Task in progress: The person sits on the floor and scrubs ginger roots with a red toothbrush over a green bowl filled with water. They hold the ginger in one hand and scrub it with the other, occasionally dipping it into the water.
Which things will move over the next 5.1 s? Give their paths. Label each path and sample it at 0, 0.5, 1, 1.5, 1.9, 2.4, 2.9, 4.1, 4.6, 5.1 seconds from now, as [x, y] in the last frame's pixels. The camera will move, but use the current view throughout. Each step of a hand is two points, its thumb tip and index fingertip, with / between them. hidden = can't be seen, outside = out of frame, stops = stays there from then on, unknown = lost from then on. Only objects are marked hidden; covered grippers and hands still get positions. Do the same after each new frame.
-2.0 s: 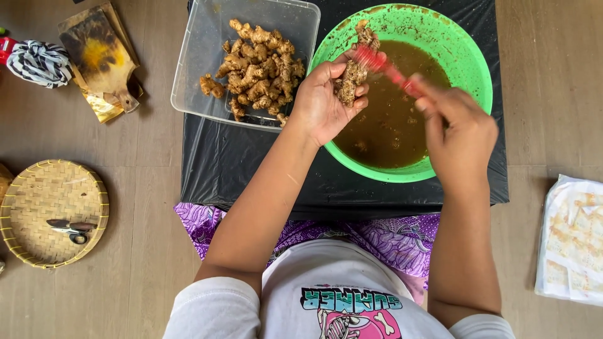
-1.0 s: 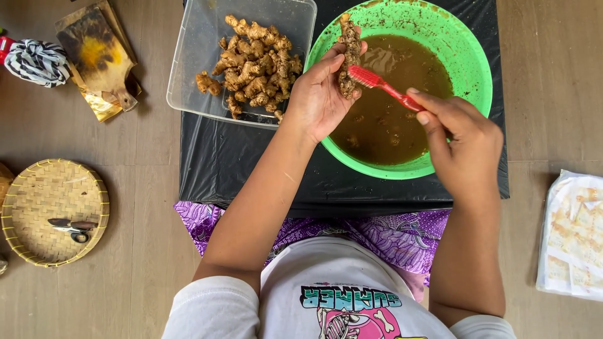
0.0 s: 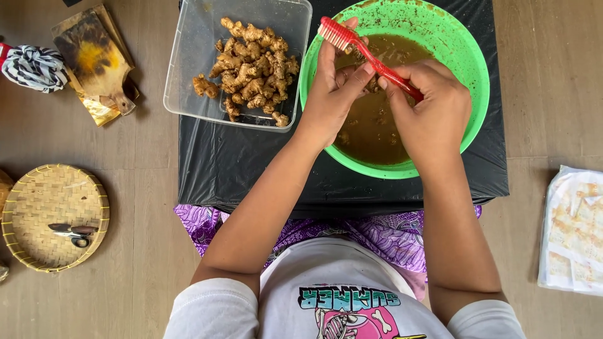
red toothbrush: [374, 63] [422, 60] [406, 102] [422, 68] [431, 55] [431, 58] [437, 58] [433, 56] [420, 49] [417, 59]
long dark ginger root: [363, 79] [346, 49] [360, 50] [373, 52] [377, 53] [380, 49] [380, 51] [373, 45] [364, 32] [355, 25]
left hand: [372, 73]/[354, 21] [353, 61]/[336, 20] [359, 82]/[349, 65] [365, 61]/[367, 41] [366, 66]/[375, 41] [364, 56]/[370, 38] [352, 46]/[367, 51] [341, 40]/[363, 35] [337, 38]/[356, 20] [344, 50]/[344, 16]
right hand: [389, 83]/[392, 76] [442, 93]/[440, 75] [432, 116]/[428, 110] [445, 106]/[441, 76] [452, 96]/[449, 69] [452, 101]/[449, 70] [450, 101]/[451, 72] [452, 98]/[447, 68] [437, 91]/[436, 62] [435, 98]/[442, 74]

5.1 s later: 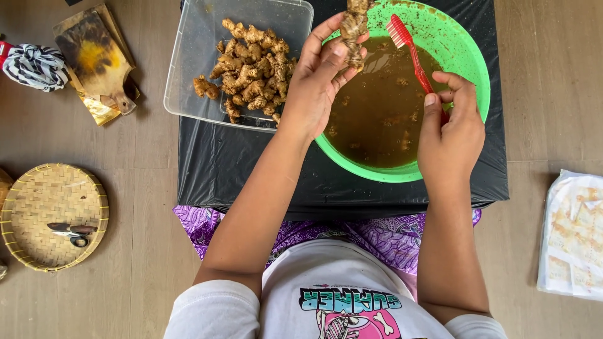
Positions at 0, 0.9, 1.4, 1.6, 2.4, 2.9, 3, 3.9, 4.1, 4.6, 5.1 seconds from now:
red toothbrush: [416, 62] [421, 58] [425, 54] [428, 53] [424, 56] [414, 61] [414, 61] [402, 72] [398, 71] stops
long dark ginger root: [354, 28] [377, 56] [379, 73] [380, 79] [364, 56] [355, 51] [356, 50] [353, 45] [349, 48] [345, 52] [342, 52]
left hand: [344, 53]/[343, 18] [371, 88]/[358, 32] [343, 112]/[346, 104] [360, 96]/[368, 70] [361, 71]/[354, 31] [349, 60]/[348, 23] [351, 62]/[348, 24] [345, 58]/[342, 24] [340, 59]/[342, 23] [338, 62]/[335, 28] [335, 64]/[331, 29]
right hand: [434, 101]/[440, 77] [438, 102]/[443, 77] [443, 102]/[449, 70] [444, 102]/[453, 69] [440, 102]/[444, 76] [434, 103]/[433, 80] [433, 103]/[432, 81] [427, 107]/[421, 89] stops

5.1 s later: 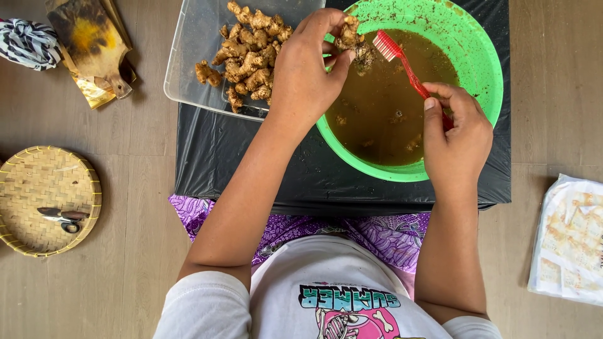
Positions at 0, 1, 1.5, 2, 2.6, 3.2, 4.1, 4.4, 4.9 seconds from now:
red toothbrush: [408, 68] [414, 62] [427, 59] stops
long dark ginger root: [356, 44] [232, 89] stops
knobby light-brown ginger root: hidden hidden hidden [390, 118] [376, 76] [381, 72] [389, 65] [384, 76] [382, 103]
left hand: [346, 57]/[345, 20] [231, 22]/[228, 15] [375, 132]/[380, 83] [367, 145]/[383, 111] [356, 80]/[389, 62] [367, 131]/[384, 109] [383, 76]/[397, 43] [385, 96]/[401, 46] [367, 111]/[384, 99]
right hand: [435, 108]/[430, 89] [439, 102]/[433, 85] [445, 102]/[441, 83] stops

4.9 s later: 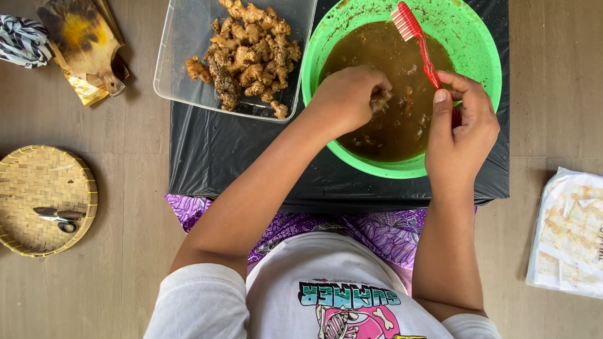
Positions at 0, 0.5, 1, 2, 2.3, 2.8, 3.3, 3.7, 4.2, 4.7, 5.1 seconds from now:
red toothbrush: [424, 52] [427, 51] [427, 50] [432, 50] [417, 84] [416, 68] [412, 77] [406, 81] [433, 63] [407, 50] [429, 42]
knobby light-brown ginger root: [380, 98] [396, 58] [380, 74] [387, 41] [388, 42] [376, 62] [377, 68] [380, 65] [380, 66] [384, 84] [384, 75]
left hand: [365, 106]/[382, 93] [388, 52]/[391, 31] [380, 58]/[382, 46] [385, 70]/[396, 26] [384, 70]/[386, 32] [371, 77]/[376, 53] [364, 85]/[355, 32] [364, 87]/[356, 31] [366, 86]/[361, 36] [381, 96]/[391, 73] [377, 89]/[379, 68]
right hand: [443, 98]/[441, 78] [446, 97]/[443, 77] [445, 96]/[443, 77] [449, 97]/[448, 76] [440, 118]/[435, 89] [444, 104]/[435, 75] [442, 112]/[431, 85] [435, 116]/[427, 87] [458, 100]/[454, 67] [400, 91]/[408, 74] [432, 77]/[439, 76]

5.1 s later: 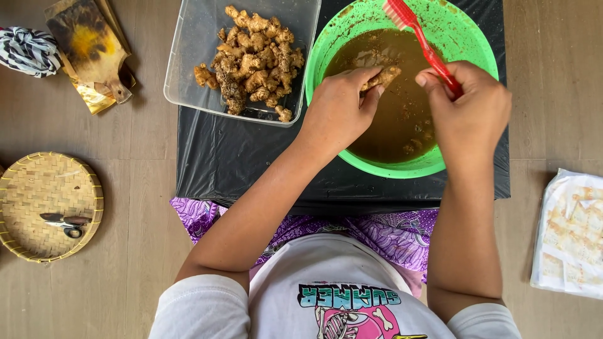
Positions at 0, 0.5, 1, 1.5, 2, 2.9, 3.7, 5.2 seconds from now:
red toothbrush: [424, 45] [414, 76] [406, 91] [404, 95] [422, 70] [412, 83] [419, 92] [422, 71]
knobby light-brown ginger root: [381, 78] [377, 82] [381, 92] [378, 62] [375, 66] [369, 78] [365, 79] [370, 73]
left hand: [374, 92]/[376, 72] [366, 94]/[367, 73] [372, 94]/[373, 86] [369, 82]/[376, 55] [366, 85]/[369, 58] [364, 90]/[369, 70] [367, 87]/[369, 69] [368, 83]/[368, 65]
right hand: [428, 79]/[435, 78] [420, 108]/[437, 73] [414, 114]/[434, 86] [433, 123]/[429, 99] [444, 103]/[441, 75] [439, 109]/[433, 88] [450, 115]/[444, 93] [447, 105]/[444, 81]

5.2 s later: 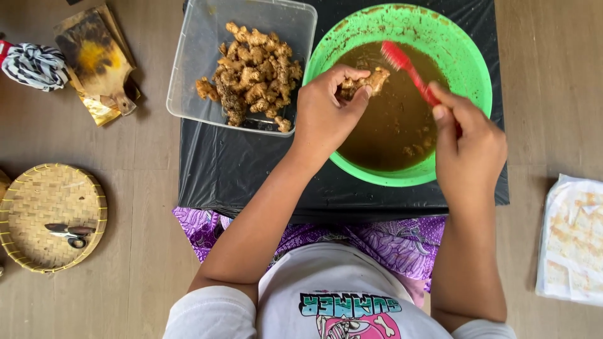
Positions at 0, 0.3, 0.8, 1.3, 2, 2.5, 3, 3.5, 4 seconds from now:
red toothbrush: [416, 79] [419, 79] [405, 90] [410, 107] [409, 91] [403, 92] [417, 68] [403, 83] [420, 68]
knobby light-brown ginger root: [366, 82] [366, 72] [365, 84] [368, 81] [370, 77] [373, 64] [371, 66] [358, 67] [365, 62]
left hand: [364, 92]/[364, 74] [370, 89]/[366, 62] [368, 95]/[369, 76] [364, 115]/[365, 119] [371, 88]/[370, 73] [365, 69]/[371, 56] [359, 68]/[367, 56] [350, 63]/[364, 55] [356, 62]/[376, 54]
right hand: [442, 112]/[438, 89] [440, 112]/[437, 88] [432, 118]/[426, 94] [438, 125]/[429, 106] [434, 123]/[427, 96] [427, 120]/[421, 97] [438, 102]/[434, 76] [426, 114]/[422, 90] [440, 105]/[438, 79]

